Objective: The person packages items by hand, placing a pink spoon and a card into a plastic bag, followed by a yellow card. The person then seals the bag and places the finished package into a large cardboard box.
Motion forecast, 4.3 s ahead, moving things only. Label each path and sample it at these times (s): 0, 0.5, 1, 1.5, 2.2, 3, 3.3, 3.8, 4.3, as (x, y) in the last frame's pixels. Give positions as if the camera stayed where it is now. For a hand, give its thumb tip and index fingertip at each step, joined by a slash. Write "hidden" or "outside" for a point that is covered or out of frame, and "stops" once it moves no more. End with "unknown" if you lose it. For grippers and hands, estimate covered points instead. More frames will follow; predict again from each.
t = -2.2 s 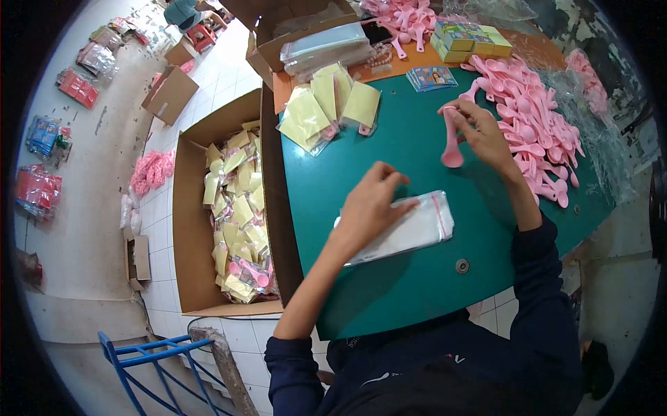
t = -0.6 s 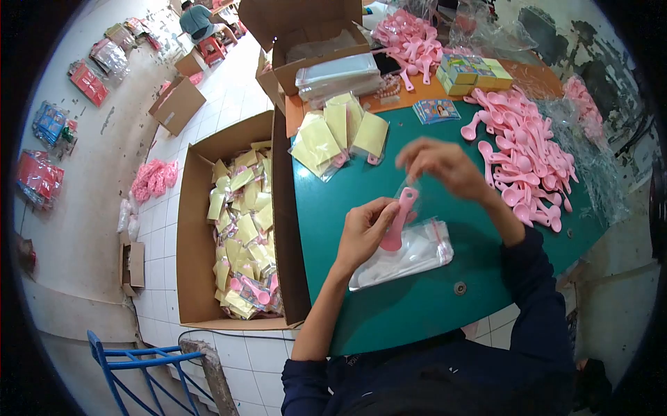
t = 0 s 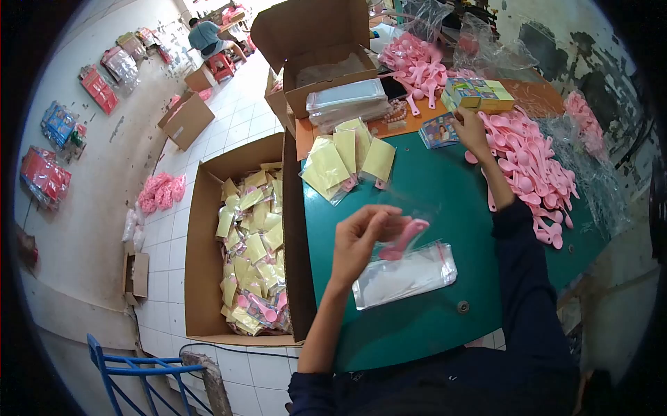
pink plastic spoon: (404, 239) (403, 238) (405, 245) (406, 249) (420, 226) (398, 218) (407, 273) (401, 291) (396, 290)
clear plastic bag: (401, 231) (401, 235) (409, 239) (410, 241) (418, 215) (404, 210) (397, 267) (388, 278) (385, 277)
picture card with yellow back: (444, 128) (441, 202) (436, 190) (425, 219) (409, 209) (388, 206) (385, 256) (383, 268) (381, 264)
left hand: (384, 213)/(396, 212) (393, 210)/(403, 214) (397, 219)/(406, 222) (400, 225)/(405, 224) (390, 230)/(368, 187) (377, 223)/(354, 189) (383, 290)/(376, 266) (383, 327)/(371, 298) (387, 310)/(368, 284)
right hand: (449, 121)/(453, 118) (459, 182)/(452, 173) (457, 179)/(452, 167) (443, 204)/(440, 193) (434, 206)/(448, 202) (434, 214)/(419, 203) (418, 293)/(410, 269) (404, 335)/(403, 323) (426, 349)/(426, 339)

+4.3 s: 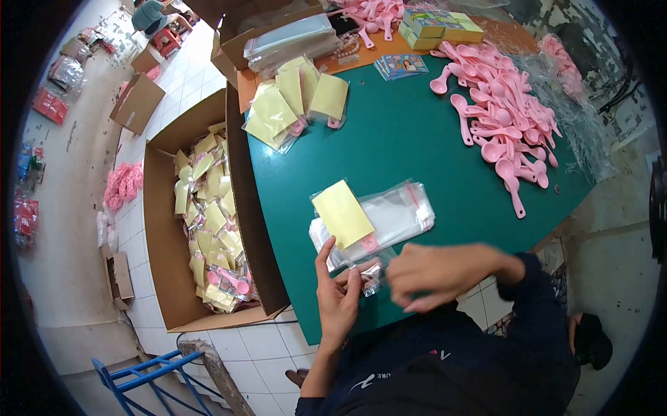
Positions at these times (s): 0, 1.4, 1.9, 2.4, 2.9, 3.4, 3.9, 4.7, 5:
pink plastic spoon: (367, 242) (374, 250) (382, 253) (387, 260) (394, 257) (391, 260) (333, 126) stops
clear plastic bag: (351, 229) (357, 236) (367, 240) (366, 235) (367, 233) (365, 236) (307, 120) stops
picture card with yellow back: (343, 214) (349, 222) (357, 222) (363, 227) (365, 229) (362, 232) (303, 119) stops
pink plastic spoon: (512, 186) (512, 186) (512, 186) (512, 186) (512, 186) (512, 186) (509, 180) (440, 203) (424, 172)
clear plastic bag: hidden hidden hidden hidden hidden hidden (386, 207) (371, 193) (365, 194)
left hand: (358, 268)/(331, 239) (360, 274)/(372, 260) (359, 280)/(370, 264) (368, 276)/(361, 265) (369, 271)/(361, 266) (365, 273)/(355, 246) (365, 204)/(359, 178) (360, 192)/(350, 188) (363, 192)/(355, 179)
right hand: (411, 313)/(409, 301) (536, 120)/(528, 114) (388, 253)/(373, 238) (396, 266)/(398, 255) (397, 240)/(400, 236) (394, 241)/(386, 223) (516, 190)/(524, 181) (460, 172)/(460, 169) (459, 141)/(456, 135)

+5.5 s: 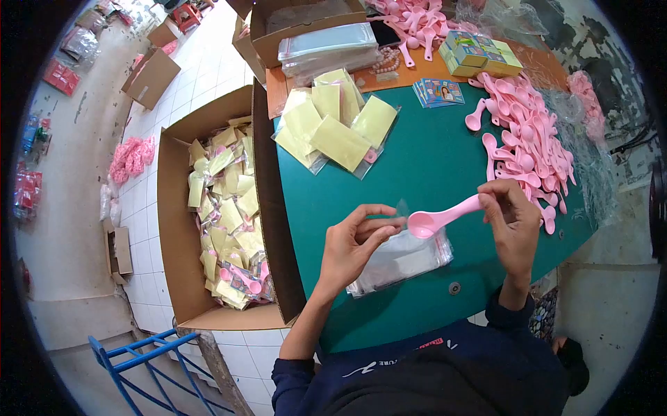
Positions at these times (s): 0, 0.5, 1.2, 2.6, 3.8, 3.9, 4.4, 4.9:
pink plastic spoon: (448, 215) (430, 226) (376, 250) (402, 257) (410, 248) (410, 248) (406, 257) (403, 259)
clear plastic bag: (391, 231) (412, 245) (383, 242) (404, 245) (390, 237) (390, 238) (388, 242) (387, 244)
picture card with yellow back: (444, 92) (444, 92) (442, 89) (402, 236) (383, 225) (384, 224) (384, 231) (382, 230)
left hand: (391, 227)/(389, 211) (411, 227)/(413, 203) (356, 232)/(380, 233) (400, 245)/(372, 183) (384, 289)/(369, 257) (384, 290)/(371, 258) (389, 279)/(372, 247) (385, 276)/(393, 264)
right hand: (482, 197)/(481, 192) (451, 202)/(456, 195) (448, 86)/(457, 81) (414, 238)/(430, 227) (408, 299)/(407, 286) (405, 300)/(404, 288) (401, 303)/(399, 296) (558, 132)/(559, 128)

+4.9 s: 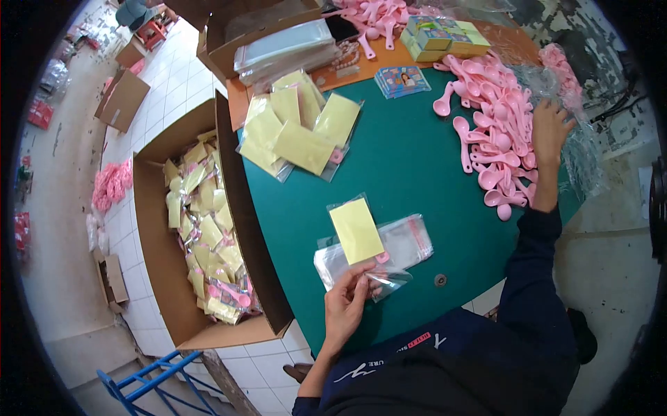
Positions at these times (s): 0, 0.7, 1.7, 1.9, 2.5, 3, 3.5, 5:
pink plastic spoon: (382, 257) (388, 264) (386, 271) (373, 256) (335, 166) stops
clear plastic bag: (364, 244) (364, 246) (362, 246) (351, 228) (315, 143) stops
picture card with yellow back: (356, 231) (360, 237) (359, 242) (348, 221) (313, 137) stops
pink plastic spoon: (464, 142) (464, 142) (464, 142) (464, 142) (464, 139) (435, 167) (407, 209) (350, 248)
clear plastic bag: hidden hidden hidden hidden (391, 249) (376, 236) (370, 243) (348, 237)
picture card with yellow back: (406, 80) (406, 80) (406, 80) (406, 80) (406, 80) (406, 80) (406, 80) (393, 97)
left hand: (365, 278)/(372, 264) (365, 290)/(360, 279) (358, 281)/(347, 261) (345, 259)/(331, 227) (398, 229)/(385, 212) (373, 226)/(364, 221) (368, 230)/(365, 211) (341, 209)/(361, 203)
right hand: (533, 107)/(534, 103) (395, 277)/(393, 268) (390, 266)/(385, 249) (447, 228)/(447, 224) (467, 166)/(475, 152) (451, 176)/(451, 168) (423, 203)/(431, 176) (416, 88)/(416, 86)

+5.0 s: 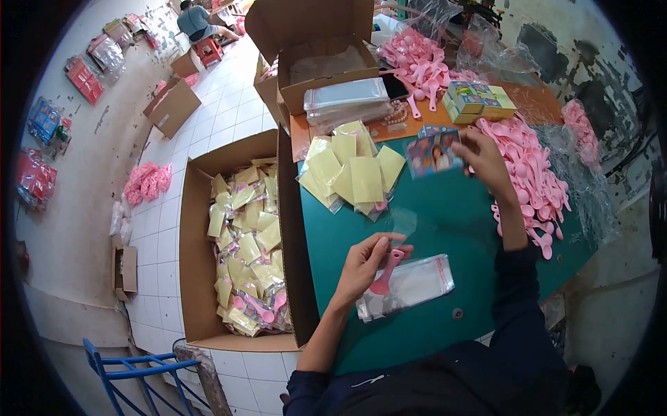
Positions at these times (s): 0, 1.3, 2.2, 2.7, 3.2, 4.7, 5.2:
pink plastic spoon: (388, 271) (412, 283) (401, 279) (401, 284) (399, 292) stops
clear plastic bag: (389, 260) (417, 273) (386, 270) (385, 273) stops
picture card with yellow back: (435, 154) (420, 261) (380, 257) (380, 261) stops
left hand: (387, 236)/(402, 235) (417, 271)/(406, 229) (379, 307)/(365, 280) (383, 322)/(371, 290) (386, 312)/(371, 281) (385, 315)/(381, 291) (386, 314)/(392, 303)
right hand: (453, 148)/(453, 146) (421, 278)/(415, 261) (412, 319)/(403, 296) (399, 325)/(399, 316) (406, 336)/(408, 326) (462, 291)/(462, 282) (422, 308)/(423, 287)

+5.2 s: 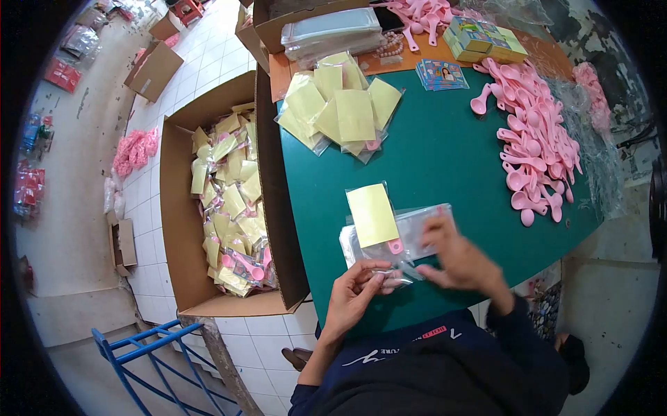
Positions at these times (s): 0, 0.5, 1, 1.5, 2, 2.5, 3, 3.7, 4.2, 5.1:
pink plastic spoon: (395, 246) (398, 247) (398, 250) (401, 243) (349, 135) stops
clear plastic bag: (378, 230) (379, 231) (374, 226) (376, 222) (335, 110) stops
picture card with yellow back: (372, 215) (372, 218) (372, 220) (373, 217) (333, 105) stops
pink plastic spoon: (483, 98) (483, 98) (483, 98) (483, 98) (481, 106) (464, 184) (459, 197) (423, 215) (370, 242) (393, 241)
clear plastic bag: hidden hidden hidden hidden (415, 233) (410, 231) (391, 228) (400, 237) (371, 231) (401, 234)
picture card with yellow back: (446, 75) (446, 75) (446, 75) (446, 75) (446, 75) (446, 75) (446, 75) (446, 75) (445, 74) (422, 218)
left hand: (380, 275)/(387, 262) (372, 273)/(369, 255) (375, 265)/(368, 261) (374, 257)/(368, 230) (417, 228)/(414, 207) (409, 225)/(405, 218) (388, 228)/(381, 212) (402, 230)/(411, 219) (356, 210)/(381, 214) (397, 218)/(402, 219)
right hand: (422, 268)/(424, 244) (408, 260)/(411, 252) (403, 240)/(409, 237) (407, 238)/(402, 213) (487, 103)/(481, 98) (490, 198)/(479, 172) (493, 190)/(495, 178) (443, 202)/(451, 192) (450, 68)/(465, 65) (439, 216)/(434, 202)

